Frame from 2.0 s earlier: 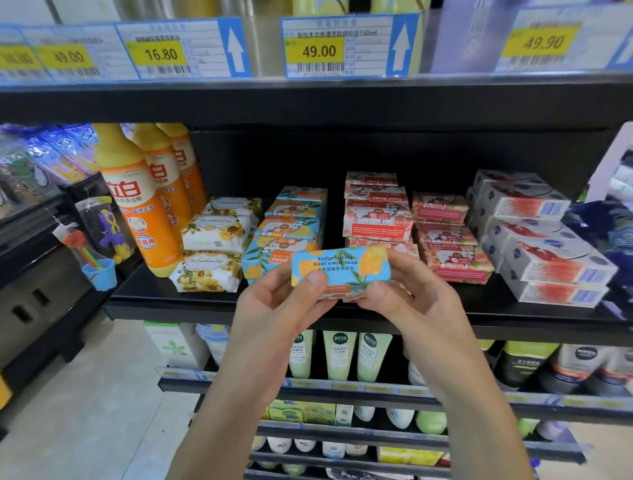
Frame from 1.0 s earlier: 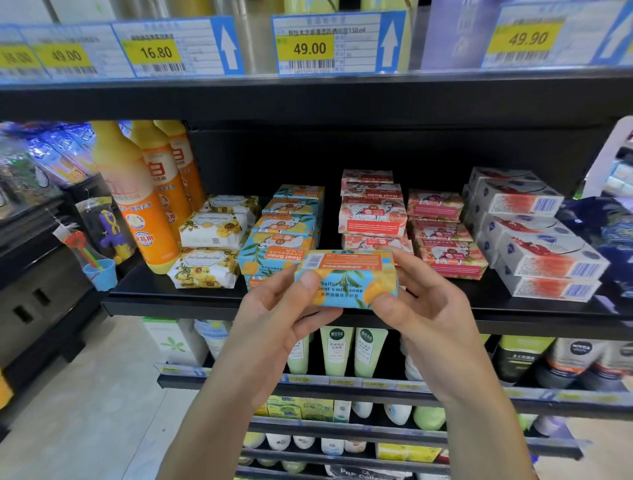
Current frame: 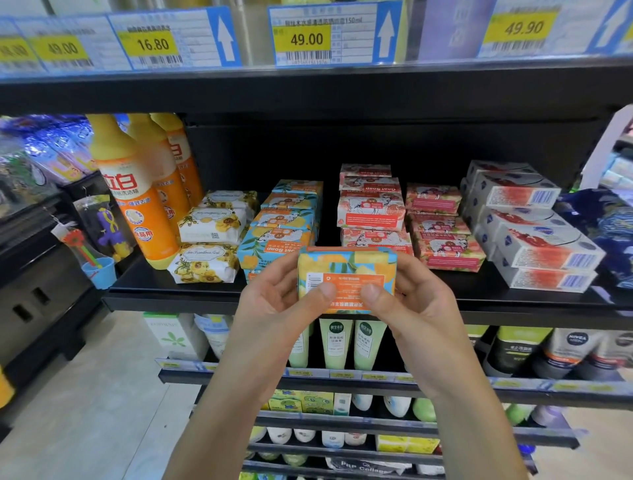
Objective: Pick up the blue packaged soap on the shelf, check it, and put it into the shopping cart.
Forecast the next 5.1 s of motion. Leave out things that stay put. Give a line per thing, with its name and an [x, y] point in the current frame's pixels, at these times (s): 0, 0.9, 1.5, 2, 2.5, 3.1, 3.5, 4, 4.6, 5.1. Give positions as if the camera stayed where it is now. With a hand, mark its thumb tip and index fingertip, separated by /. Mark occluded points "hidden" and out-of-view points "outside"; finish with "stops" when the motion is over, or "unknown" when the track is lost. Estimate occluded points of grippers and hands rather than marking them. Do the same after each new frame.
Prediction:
blue and orange Goat Soap box: [347, 278] [348, 278] [352, 280] [355, 278] [358, 268] [377, 226] [362, 238] [377, 232] stops
left hand: [331, 292]/[321, 254] [342, 290]/[322, 260] [333, 285]/[329, 268] [334, 296]/[323, 258] [343, 287]/[320, 249] [280, 317]/[278, 293] [270, 317]/[268, 293] [249, 315]/[245, 290] [252, 314]/[247, 288] [227, 286]/[230, 267]
right hand: [365, 292]/[366, 257] [368, 283]/[360, 266] [368, 320]/[382, 259] [356, 318]/[392, 227] [349, 300]/[354, 230] [366, 253]/[371, 202] [335, 249]/[337, 215] [253, 273]/[270, 226] [261, 268]/[271, 220] [253, 279]/[252, 220]

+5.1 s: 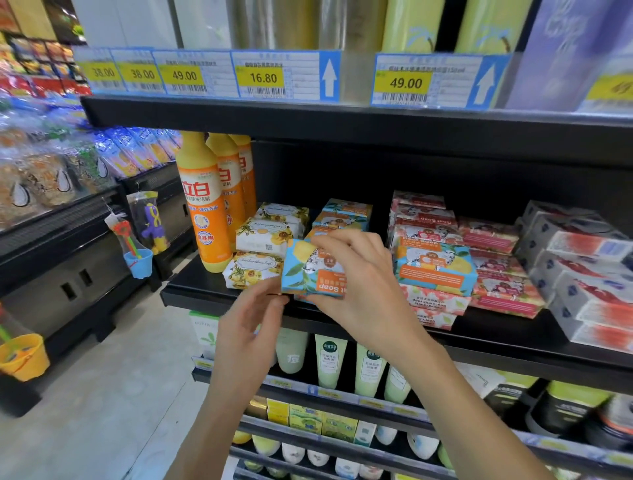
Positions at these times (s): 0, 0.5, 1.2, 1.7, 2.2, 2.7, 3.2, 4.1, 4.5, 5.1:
blue and orange Goat Soap box: [318, 269] [325, 291] [343, 302] [340, 297] [328, 300] [304, 286] [284, 279] [283, 269] [289, 265] [282, 273]
left hand: [280, 299]/[286, 281] [298, 292]/[309, 280] [316, 304]/[318, 281] [318, 287]/[326, 285] [314, 301]/[301, 271] [266, 263]/[295, 279] [257, 280]/[274, 272] [249, 256]/[271, 260] [261, 258]/[272, 251] [236, 259]/[272, 269]
right hand: [307, 296]/[313, 239] [315, 323]/[349, 240] [366, 312]/[374, 273] [364, 321]/[370, 275] [351, 307]/[346, 286] [309, 306]/[326, 262] [297, 284]/[309, 262] [289, 289]/[309, 255] [292, 268]/[308, 261] [290, 294]/[314, 254]

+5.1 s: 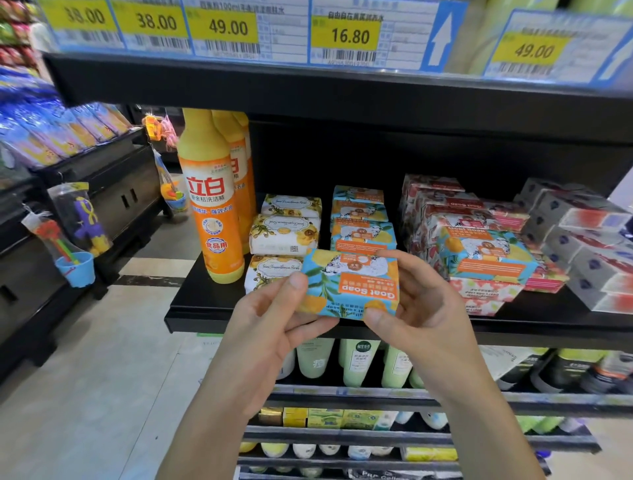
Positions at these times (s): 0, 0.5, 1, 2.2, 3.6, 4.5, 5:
blue and orange Goat Soap box: [348, 284] [344, 287] [329, 295] [279, 266] stops
blue and orange Goat Soap box: [368, 280] [368, 280] [368, 280] [368, 280] [364, 321] [343, 329] [339, 326]
left hand: [298, 276]/[323, 277] [306, 283]/[316, 272] [298, 301]/[299, 271] [262, 324]/[242, 297] [296, 326]/[293, 312] [318, 332]/[315, 302] [306, 320]/[321, 314]
right hand: [368, 310]/[375, 257] [360, 322]/[369, 257] [323, 324]/[328, 260] [285, 282]/[285, 244] [361, 355]/[374, 290] [368, 335]/[367, 299] [361, 347]/[371, 297]

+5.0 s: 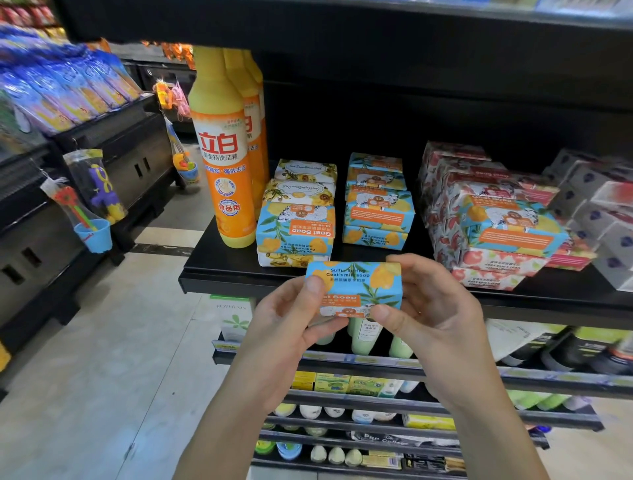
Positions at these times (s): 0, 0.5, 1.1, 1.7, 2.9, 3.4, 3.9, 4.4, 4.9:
blue and orange Goat Soap box: [354, 288] [358, 286] [369, 285] [364, 280] [359, 285] [364, 290] [363, 284] [362, 284] [340, 245]
left hand: [319, 283]/[334, 280] [338, 292]/[333, 269] [353, 300]/[346, 272] [341, 293]/[341, 269] [331, 288]/[333, 276] [336, 301]/[330, 262] [322, 278]/[326, 268] [333, 292]/[333, 267] [299, 282]/[286, 251]
right hand: [375, 312]/[388, 263] [386, 300]/[382, 264] [391, 321]/[402, 257] [385, 301]/[392, 252] [378, 307]/[387, 258] [392, 287]/[370, 279] [378, 326]/[384, 263] [351, 327]/[368, 243] [326, 284]/[334, 205]

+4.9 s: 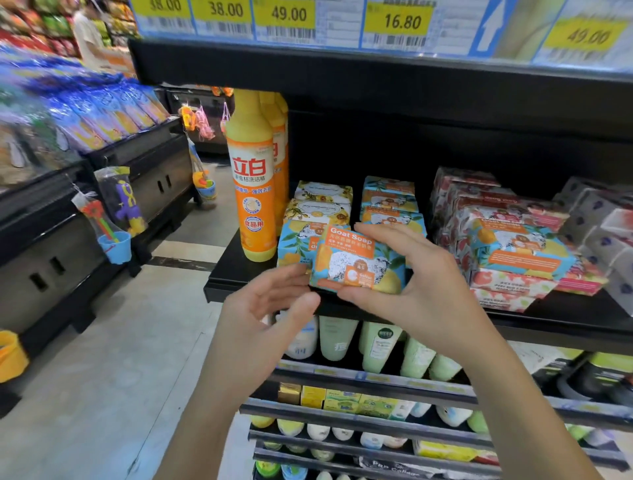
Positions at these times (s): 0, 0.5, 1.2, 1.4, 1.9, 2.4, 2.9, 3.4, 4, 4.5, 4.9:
blue and orange Goat Soap box: [358, 261] [327, 192] [323, 197] stops
blue and orange Goat Soap box: [394, 222] [394, 222] [394, 222] [394, 222] [385, 226] [410, 242] [375, 286] [378, 292] [390, 293] [389, 295] [386, 303]
left hand: [319, 294]/[307, 265] [298, 307]/[275, 272] [298, 306]/[275, 271] [298, 306]/[275, 270] [298, 306]/[275, 271] [296, 309]/[278, 280] [358, 296]/[355, 280] [349, 297]/[349, 281] [353, 305]/[351, 280] [361, 309]/[349, 280] [366, 309]/[344, 270]
right hand: [344, 296]/[352, 225] [313, 202]/[326, 160] [341, 186]/[354, 157] [373, 223]/[384, 182] [372, 253]/[386, 213] [378, 269]/[402, 214] [345, 321]/[352, 258] [386, 303]/[387, 262] [393, 314]/[405, 268] [397, 319]/[405, 274] [381, 330]/[377, 293]

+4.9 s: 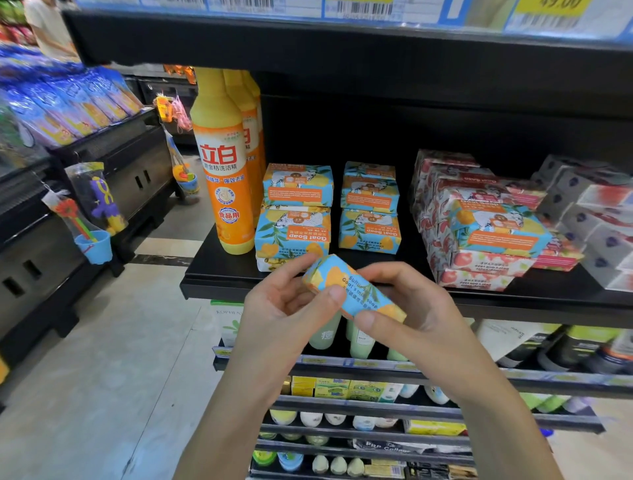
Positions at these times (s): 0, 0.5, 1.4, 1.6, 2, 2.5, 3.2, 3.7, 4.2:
blue and orange Goat Soap box: [354, 291] [375, 306] outside outside outside outside outside outside outside
left hand: [344, 296]/[323, 259] [366, 289]/[348, 267] outside outside outside outside outside outside outside
right hand: [359, 318]/[355, 280] [375, 316]/[375, 285] outside outside outside outside outside outside outside

